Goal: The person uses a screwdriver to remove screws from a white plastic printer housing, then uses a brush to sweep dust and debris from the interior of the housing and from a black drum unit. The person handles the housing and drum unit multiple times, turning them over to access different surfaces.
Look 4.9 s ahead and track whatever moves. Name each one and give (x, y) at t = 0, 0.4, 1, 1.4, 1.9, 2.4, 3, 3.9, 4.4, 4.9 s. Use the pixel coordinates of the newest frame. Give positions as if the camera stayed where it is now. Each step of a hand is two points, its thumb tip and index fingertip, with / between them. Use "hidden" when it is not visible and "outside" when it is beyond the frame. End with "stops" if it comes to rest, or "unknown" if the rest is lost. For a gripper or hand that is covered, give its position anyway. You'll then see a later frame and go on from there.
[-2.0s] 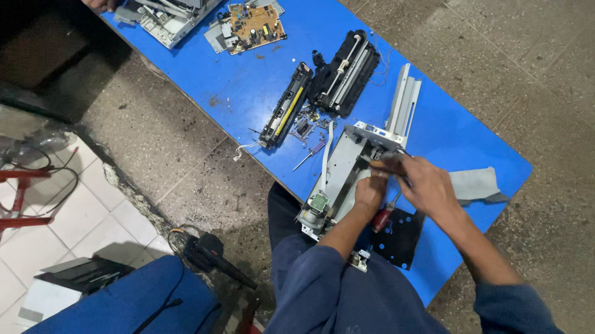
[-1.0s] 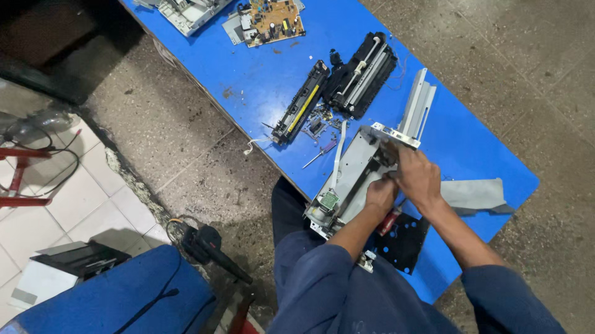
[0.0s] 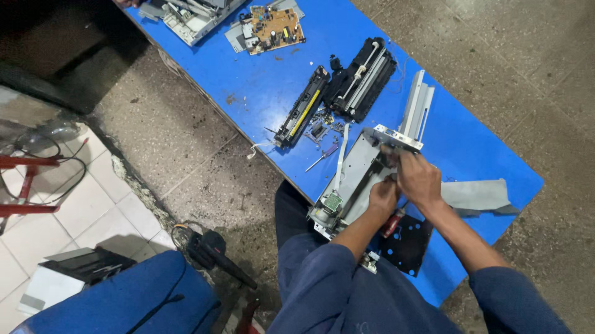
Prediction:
paintbrush with orange-red handle: (392, 156) (408, 162) (395, 157) (413, 159) (401, 155) (398, 162) (418, 110) (473, 135) (455, 196) (394, 168)
left hand: (397, 185)/(398, 182) (392, 192)/(394, 181) (391, 182)/(390, 177) (392, 184)/(393, 181) (398, 187)/(399, 173) (403, 178)/(405, 170) (391, 186)/(402, 163) (385, 187)/(397, 158) (388, 201)/(392, 175) (352, 181)/(338, 155)
right hand: (398, 165)/(396, 151) (401, 173)/(415, 162) (395, 171)/(398, 150) (401, 178)/(420, 166) (401, 174)/(404, 154) (391, 178)/(389, 157) (401, 119)/(406, 105) (447, 147)/(462, 137) (436, 202)/(448, 191) (386, 175)/(390, 164)

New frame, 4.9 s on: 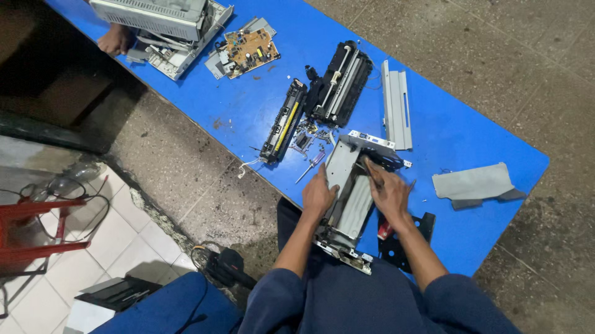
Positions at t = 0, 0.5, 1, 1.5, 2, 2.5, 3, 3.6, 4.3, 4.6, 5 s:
paintbrush with orange-red handle: (374, 173) (376, 176) (387, 174) (383, 179) (386, 172) (455, 222) stops
grey printer housing frame: (353, 197) (352, 197) (352, 192) (351, 199) (348, 194) (354, 200) (354, 196) (353, 202) (353, 200) (366, 198) (362, 187)
left hand: (339, 189)/(322, 165) (337, 187)/(316, 159) (336, 186)/(316, 158) (336, 186)/(313, 153) (335, 186)/(312, 154) (337, 192)/(310, 164) (335, 200)/(310, 172) (338, 203)/(311, 175) (307, 225)/(294, 228) (308, 208)/(299, 207) (312, 168)/(289, 167)
right hand: (372, 179)/(374, 167) (373, 182)/(378, 171) (371, 188)/(379, 180) (371, 180)/(380, 168) (373, 180)/(381, 171) (444, 219)/(448, 220) (368, 237)/(371, 213) (364, 236)/(365, 216) (393, 178)/(406, 158) (415, 187)/(421, 172) (423, 196)/(428, 183)

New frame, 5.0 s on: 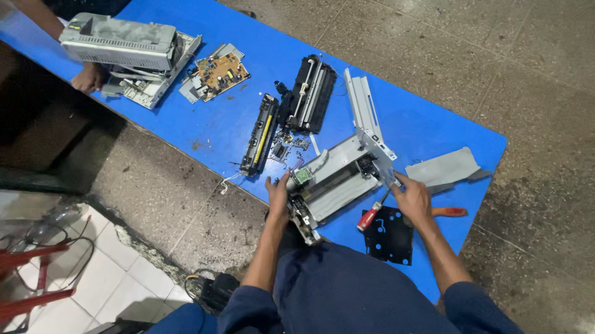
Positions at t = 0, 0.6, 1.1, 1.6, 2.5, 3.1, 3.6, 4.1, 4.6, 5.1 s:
grey printer housing frame: (337, 185) (330, 184) (336, 180) (336, 181) (338, 182) (337, 181) (340, 179) (339, 177) (338, 176) (344, 172)
left hand: (288, 173)/(268, 176) (285, 178)/(271, 165) (293, 171)/(275, 151) (359, 146)/(353, 132) (373, 149)/(376, 142) (363, 152)/(363, 146) (368, 140)/(372, 152) (374, 139)/(374, 148) (376, 146)/(371, 141) (312, 145)/(306, 138)
right hand: (392, 185)/(395, 173) (396, 198)/(398, 186) (396, 141)/(396, 134) (371, 149)/(375, 134) (371, 149)/(374, 136) (372, 148)/(375, 134) (375, 147)/(376, 133) (374, 148)/(375, 133) (386, 139)/(383, 136) (393, 134)/(394, 129)

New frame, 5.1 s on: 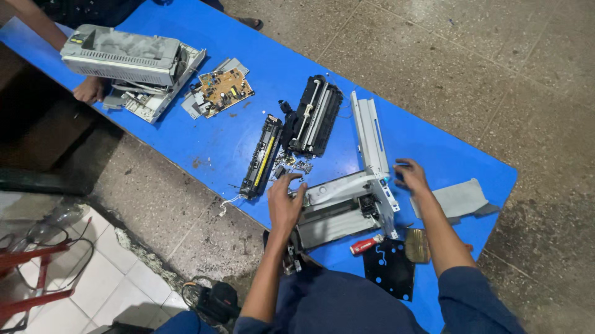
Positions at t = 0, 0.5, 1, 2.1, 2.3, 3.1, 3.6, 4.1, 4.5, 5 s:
grey printer housing frame: (338, 213) (327, 213) (323, 221) (324, 223) (320, 228) (320, 228) (325, 224) stops
long grey metal plate: (369, 133) (367, 128) (416, 99) (310, 206) (312, 203) (317, 205) (318, 204) (324, 202) (325, 199) (322, 196)
left hand: (305, 184)/(298, 175) (287, 213)/(262, 197) (293, 200)/(269, 182) (344, 224)/(336, 212) (341, 245)/(336, 224) (252, 227)/(241, 220) (290, 226)/(264, 204) (285, 222)/(272, 207) (286, 223)/(270, 205) (289, 221)/(260, 198)
right hand: (392, 164)/(394, 157) (356, 150)/(362, 141) (412, 122)/(410, 113) (342, 212)/(316, 187) (344, 207)/(321, 184) (340, 211)/(323, 188) (337, 214)/(323, 190) (340, 214)/(326, 189) (342, 206)/(332, 183) (333, 201)/(322, 181)

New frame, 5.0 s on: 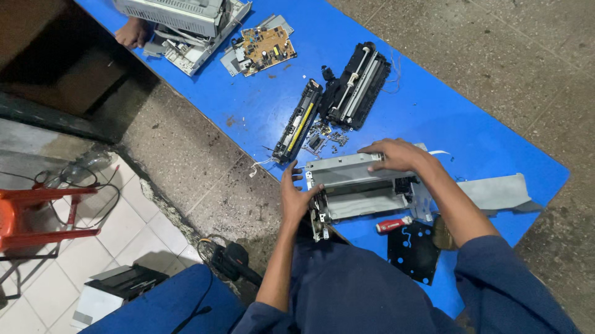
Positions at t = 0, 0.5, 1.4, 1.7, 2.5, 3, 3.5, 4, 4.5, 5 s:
grey printer housing frame: (363, 193) (362, 193) (366, 186) (369, 182) (362, 187) (366, 191) (373, 189) (376, 183) (380, 163) (381, 168)
long grey metal plate: (358, 168) (357, 167) (369, 160) (369, 157) (357, 164) (362, 167) (369, 161) (369, 160) (371, 136) (373, 139)
flat grey plastic cover: (494, 194) (494, 194) (494, 194) (494, 194) (494, 194) (494, 194) (494, 194) (494, 194) (524, 193) (529, 190)
left hand: (322, 188)/(295, 162) (327, 187)/(300, 159) (356, 175)/(366, 146) (354, 171)/(365, 146) (300, 161)/(299, 154) (306, 179)/(306, 177) (325, 168)/(308, 149) (361, 171)/(390, 149) (368, 147)/(391, 122) (382, 163)/(392, 121)
right hand: (370, 174)/(359, 152) (367, 179)/(360, 153) (415, 153)/(417, 140) (411, 152)/(410, 140) (370, 172)/(364, 142) (352, 178)/(336, 153) (432, 200)/(456, 178) (445, 186)/(450, 180) (501, 192)/(547, 192) (525, 194)/(525, 190)

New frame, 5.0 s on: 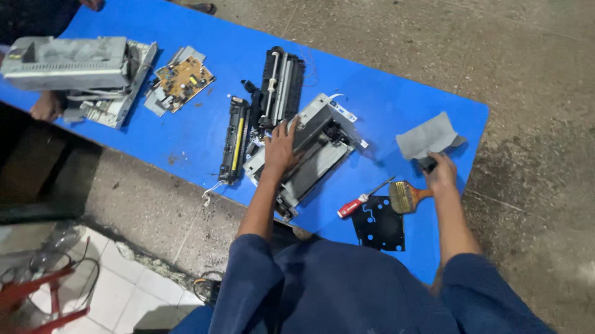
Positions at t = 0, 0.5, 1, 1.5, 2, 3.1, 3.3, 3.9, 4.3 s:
grey printer housing frame: (307, 160) (292, 159) (292, 159) (292, 159) (292, 159) (328, 149) (326, 146) (338, 148) (341, 145)
long grey metal plate: (288, 135) (271, 139) (271, 139) (271, 139) (271, 139) (271, 139) (320, 116) (338, 124) (339, 127)
flat grey plastic cover: (428, 137) (266, 226) (232, 228) hidden hidden hidden hidden hidden hidden
left hand: (303, 155)/(295, 115) (255, 240)/(241, 221) (225, 237)/(209, 237) (224, 218)/(226, 213) (226, 178)/(214, 166) (260, 172)/(256, 157) (279, 178)/(270, 167) (285, 121)/(273, 112) (297, 118)/(285, 105)
right hand: (425, 142)/(427, 137) (310, 246)/(303, 226) (316, 274)/(309, 260) (337, 268)/(330, 253) (268, 240)/(272, 209) (371, 168)/(380, 162) (375, 167)/(382, 164) (391, 146)/(399, 145) (400, 139)/(408, 138)

